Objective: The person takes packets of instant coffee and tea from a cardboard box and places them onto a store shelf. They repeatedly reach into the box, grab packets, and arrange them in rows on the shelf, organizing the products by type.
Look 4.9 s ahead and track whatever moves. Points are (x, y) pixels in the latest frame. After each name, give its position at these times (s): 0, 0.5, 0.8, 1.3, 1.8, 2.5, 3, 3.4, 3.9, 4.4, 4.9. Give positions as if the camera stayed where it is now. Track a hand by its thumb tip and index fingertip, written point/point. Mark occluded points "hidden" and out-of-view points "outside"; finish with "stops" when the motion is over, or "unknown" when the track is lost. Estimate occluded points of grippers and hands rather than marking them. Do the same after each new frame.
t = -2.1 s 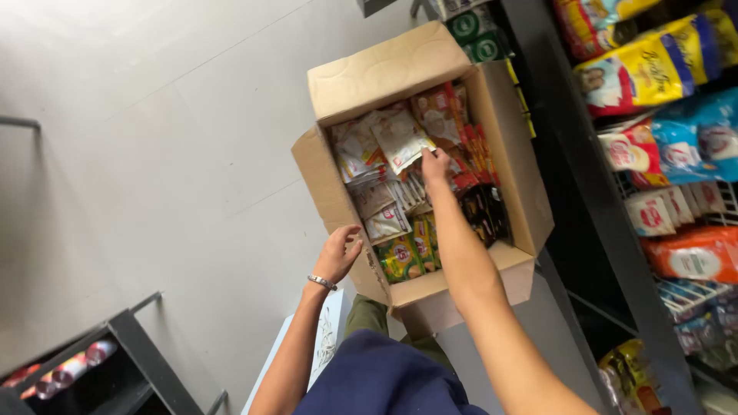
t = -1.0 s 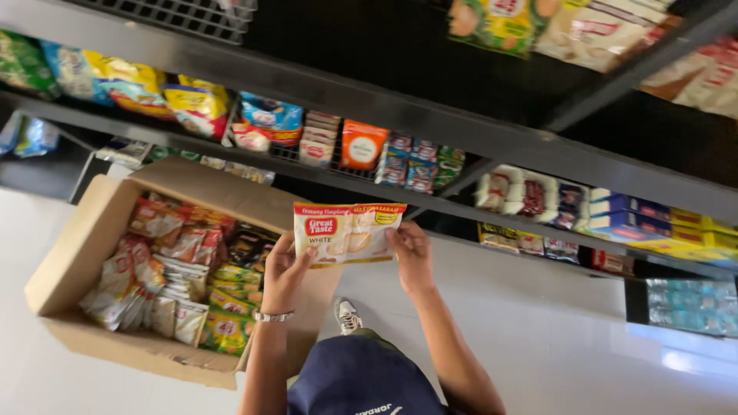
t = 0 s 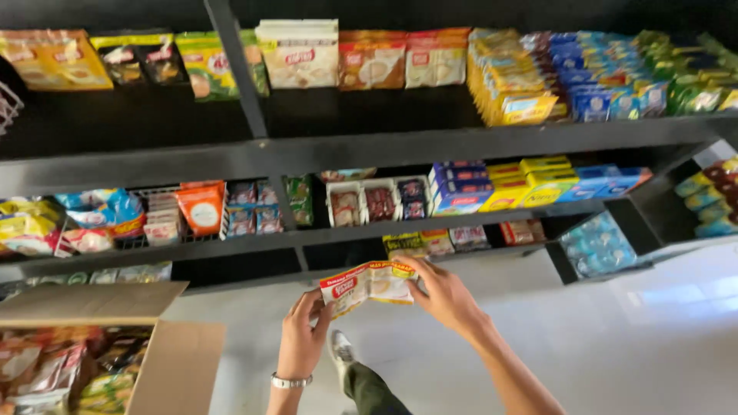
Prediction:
Great Taste White coffee twin packet: (369, 285) (441, 187) (462, 94) (448, 63) (438, 66) (432, 73) stops
left hand: (331, 305)/(325, 294) (401, 194)/(395, 170) (427, 100)/(420, 69) (423, 63)/(417, 31) (408, 62)/(407, 31) (312, 237)/(301, 215) outside outside outside outside outside
right hand: (409, 282)/(405, 255) (492, 178)/(491, 168) (513, 86)/(515, 75) (478, 45)/(475, 32) (468, 44)/(466, 41) (380, 159)/(373, 150) (183, 398)/(185, 394) outside outside outside outside

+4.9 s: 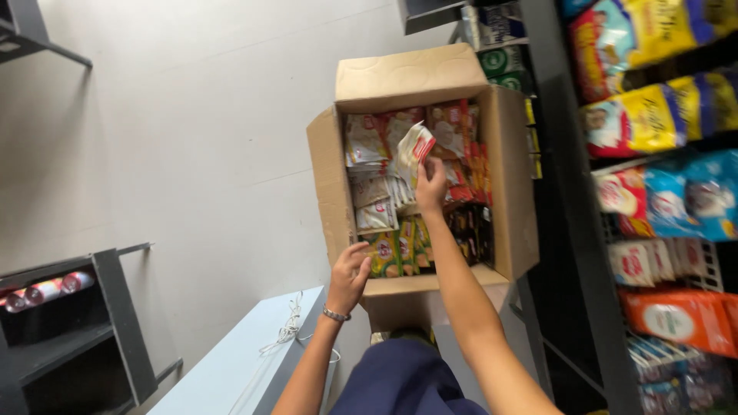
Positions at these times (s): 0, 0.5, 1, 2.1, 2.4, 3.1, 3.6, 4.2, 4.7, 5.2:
Great Taste White coffee twin packet: (415, 146) outside outside outside outside outside outside stops
left hand: (368, 263)/(375, 262) outside outside outside outside outside outside outside (396, 399)/(391, 360) (364, 239)/(357, 216)
right hand: (420, 163)/(422, 159) outside outside outside outside outside outside outside (467, 407)/(463, 402) (416, 200)/(415, 191)

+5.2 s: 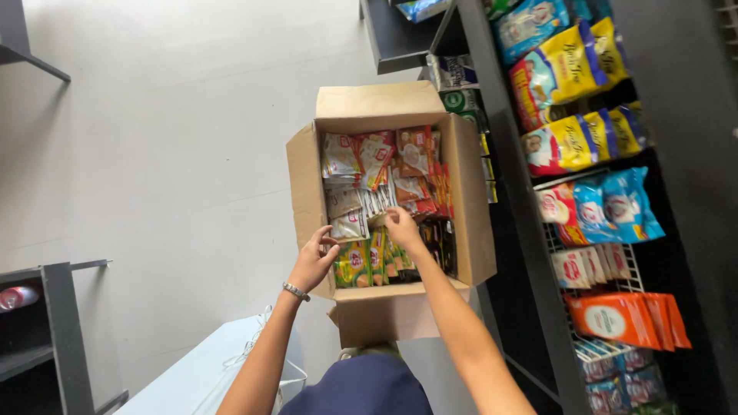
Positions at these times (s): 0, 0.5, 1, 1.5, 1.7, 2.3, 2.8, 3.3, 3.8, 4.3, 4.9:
Great Taste White coffee twin packet: (374, 159) (375, 155) (373, 157) (394, 170) (403, 236) outside outside outside outside outside outside
left hand: (337, 248)/(331, 227) (345, 234)/(343, 224) (353, 251)/(351, 242) (350, 243)/(347, 231) (376, 252)/(364, 220) outside outside outside outside outside outside
right hand: (385, 218)/(385, 211) (378, 166)/(392, 161) (377, 160)/(389, 154) (397, 186)/(400, 182) (424, 248)/(427, 244) outside outside outside outside outside outside

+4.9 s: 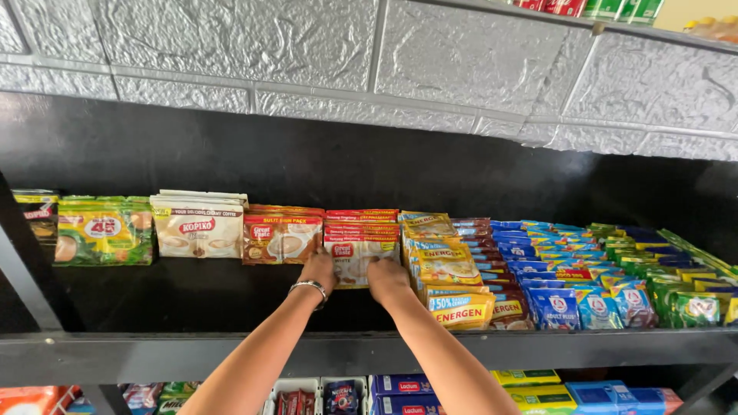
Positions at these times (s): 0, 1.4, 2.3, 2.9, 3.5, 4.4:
left hand: (331, 275)/(321, 251) (297, 336)/(291, 301) unknown
right hand: (380, 275)/(378, 266) (305, 322)/(313, 314) unknown

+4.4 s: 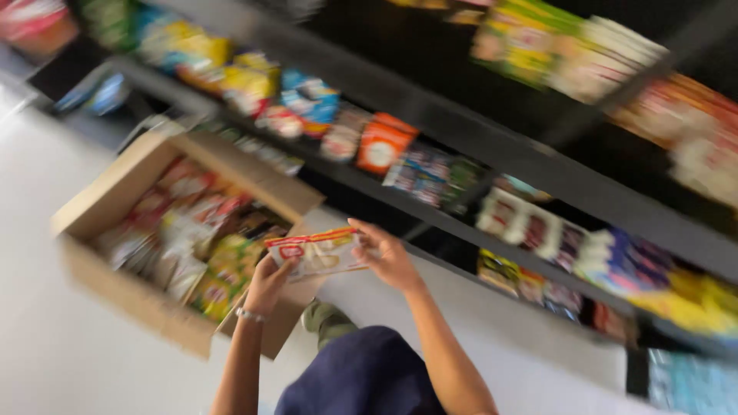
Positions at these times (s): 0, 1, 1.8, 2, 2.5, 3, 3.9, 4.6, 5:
Great Taste White coffee twin packet: (317, 254) outside outside outside outside outside hidden hidden hidden
left hand: (298, 262)/(303, 258) (677, 256)/(687, 217) (696, 182)/(691, 136) (690, 183)/(694, 129) (681, 194)/(695, 134) (682, 194)/(683, 139) (370, 324)/(372, 322) (164, 319)/(157, 315) (159, 285)/(153, 284)
right hand: (355, 252)/(348, 228) (723, 284)/outside outside (736, 204)/outside (711, 195)/(724, 181) (717, 199)/(731, 182) (440, 286)/(431, 277) (209, 271)/(210, 270) (147, 263)/(138, 246)

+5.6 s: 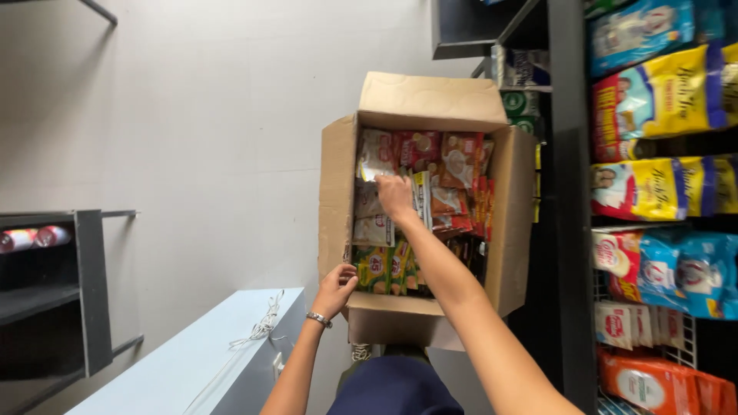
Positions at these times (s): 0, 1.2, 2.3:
Great Taste White coffee twin packet: (376, 154) outside outside
left hand: (357, 275)/(355, 268) outside outside
right hand: (381, 178)/(378, 176) outside outside

